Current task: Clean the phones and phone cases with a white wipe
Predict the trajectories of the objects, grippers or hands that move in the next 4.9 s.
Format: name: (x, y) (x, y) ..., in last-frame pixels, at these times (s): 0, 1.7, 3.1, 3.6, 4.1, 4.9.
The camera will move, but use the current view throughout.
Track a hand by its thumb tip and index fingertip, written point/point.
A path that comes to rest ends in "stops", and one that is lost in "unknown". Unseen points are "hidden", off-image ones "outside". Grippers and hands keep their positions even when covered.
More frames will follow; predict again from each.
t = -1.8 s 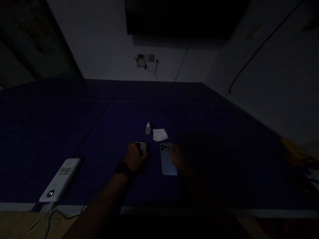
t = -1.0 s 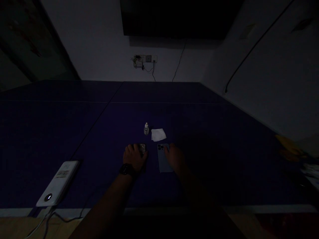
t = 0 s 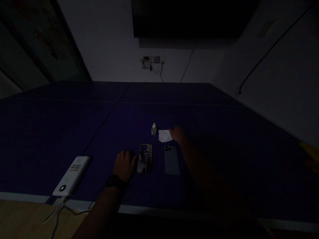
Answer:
left hand: (134, 157)/(133, 155) (155, 125)/(153, 122) (166, 121)/(166, 122) (166, 125)/(165, 126) (162, 121)/(161, 122) (168, 124)/(167, 125)
right hand: (169, 129)/(172, 129) (168, 128)/(164, 127) unknown

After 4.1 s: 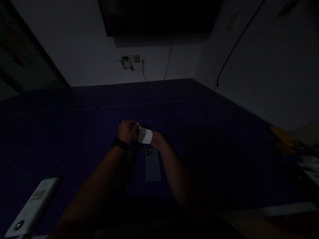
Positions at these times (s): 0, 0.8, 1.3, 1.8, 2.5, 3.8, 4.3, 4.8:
patterned phone case with white interior: (127, 165) (127, 165) (127, 165) (127, 165) (127, 165) (139, 166) stops
white wipe: (146, 137) (145, 137) (145, 137) (145, 136) (146, 136) (135, 146) (138, 143) (137, 146)
left hand: (139, 125)/(139, 126) (145, 127)/(144, 128) (141, 128)/(140, 130) (127, 120)/(126, 122) (131, 135)/(126, 128) (133, 153)/(142, 155) stops

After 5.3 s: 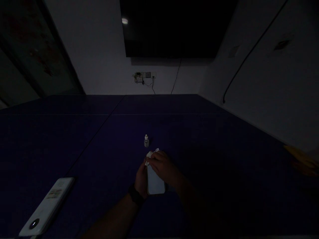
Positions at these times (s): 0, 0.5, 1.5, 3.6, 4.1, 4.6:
right hand: (150, 163)/(145, 162) (148, 163)/(146, 165) (155, 159)/(149, 155) (153, 163)/(149, 163) (154, 162)/(150, 162) (154, 161)/(151, 161)

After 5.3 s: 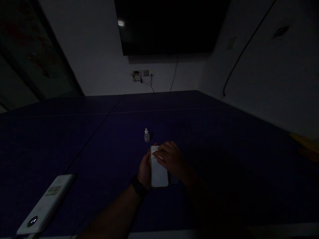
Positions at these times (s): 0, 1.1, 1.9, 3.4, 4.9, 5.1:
patterned phone case with white interior: (159, 167) (159, 166) (158, 164) (155, 163) (152, 161) (151, 162)
white wipe: (155, 155) (155, 155) (156, 153) (154, 160) (150, 156) (148, 160)
left hand: (152, 149)/(159, 147) (152, 149)/(157, 147) (149, 148)/(155, 146) (146, 148)/(153, 148) (143, 148)/(150, 144) (145, 148)/(154, 146)
right hand: (155, 154)/(154, 155) (155, 155)/(153, 155) (156, 154)/(154, 154) (153, 162)/(150, 164) (151, 161)/(145, 156) (151, 165)/(142, 159)

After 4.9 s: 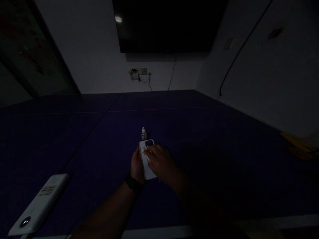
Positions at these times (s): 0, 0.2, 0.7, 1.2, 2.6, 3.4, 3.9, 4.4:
white wipe: (147, 154) (144, 158) (155, 157) (150, 151) (148, 158) (148, 158) (153, 157) (151, 155)
right hand: (148, 159)/(141, 154) (147, 163)/(139, 158) (155, 161)/(152, 151) (152, 162)/(143, 157) (152, 168)/(141, 163) (154, 166)/(144, 161) (156, 167)/(147, 163) (152, 168)/(144, 161)

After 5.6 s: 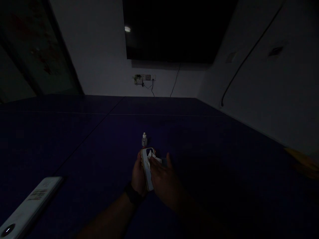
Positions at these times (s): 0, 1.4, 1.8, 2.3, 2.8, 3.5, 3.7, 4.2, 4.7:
patterned phone case with white interior: (149, 169) (146, 167) (147, 167) (147, 167) (142, 164) (143, 165) (143, 164) (146, 165) (147, 166)
white wipe: (153, 159) (144, 171) (144, 171) (151, 166) (144, 168) (148, 166) (145, 168) (147, 171) (148, 170)
left hand: (142, 152)/(151, 152) (140, 151)/(147, 150) (142, 151)/(149, 152) (140, 150)/(148, 150) (135, 149)/(141, 147) (135, 150)/(141, 147) (135, 150)/(139, 146) (137, 150)/(143, 145) (140, 150)/(147, 150)
right hand: (151, 173)/(144, 163) (150, 183)/(138, 176) (150, 180)/(139, 174) (153, 176)/(145, 170) (149, 180)/(137, 171) (150, 177)/(140, 167) (148, 178)/(138, 168) (154, 179)/(141, 174) (154, 180)/(142, 173)

